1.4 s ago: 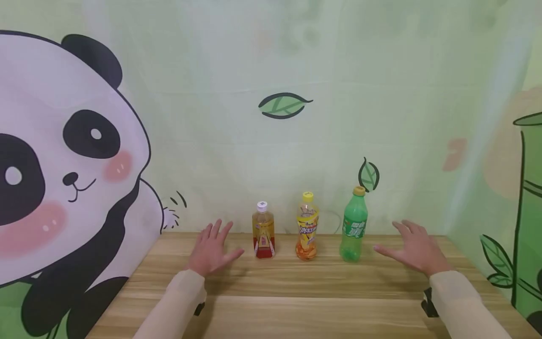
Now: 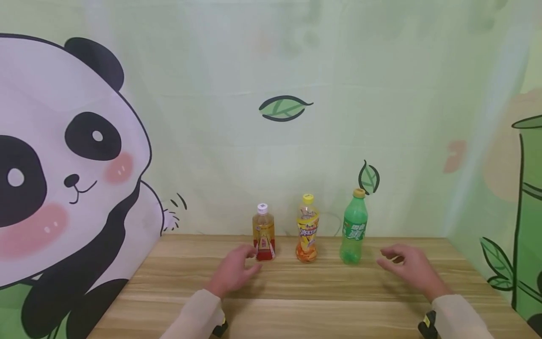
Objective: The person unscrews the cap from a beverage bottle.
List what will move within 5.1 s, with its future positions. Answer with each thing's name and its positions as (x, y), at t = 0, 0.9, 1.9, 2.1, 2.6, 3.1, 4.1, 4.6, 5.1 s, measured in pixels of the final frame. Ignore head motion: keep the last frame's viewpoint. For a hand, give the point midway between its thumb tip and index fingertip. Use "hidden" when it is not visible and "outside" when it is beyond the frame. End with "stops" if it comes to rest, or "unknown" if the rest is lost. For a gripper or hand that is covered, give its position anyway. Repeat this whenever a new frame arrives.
left hand: (258, 252) (274, 254) (289, 243) (291, 242) (294, 237) (298, 235) (302, 229) (307, 227) (307, 227)
right hand: (367, 249) (350, 249) (322, 236) (317, 233) (310, 222) (306, 213) (306, 202) (305, 195) (302, 193)

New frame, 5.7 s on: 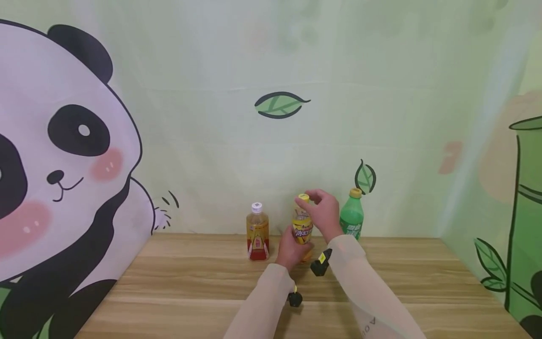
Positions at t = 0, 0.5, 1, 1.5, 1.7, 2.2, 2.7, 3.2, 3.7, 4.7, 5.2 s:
yellow-capped iced tea bottle: (302, 229) (302, 229) (304, 234) (307, 242) (306, 246) (305, 255) (305, 263) (306, 270) (306, 275) stops
left hand: (301, 228) (301, 229) (305, 234) (310, 241) (309, 244) (309, 254) (310, 261) (311, 268) stops
right hand: (295, 194) (295, 195) (296, 198) (299, 203) (298, 206) (298, 213) (297, 219) (298, 225) stops

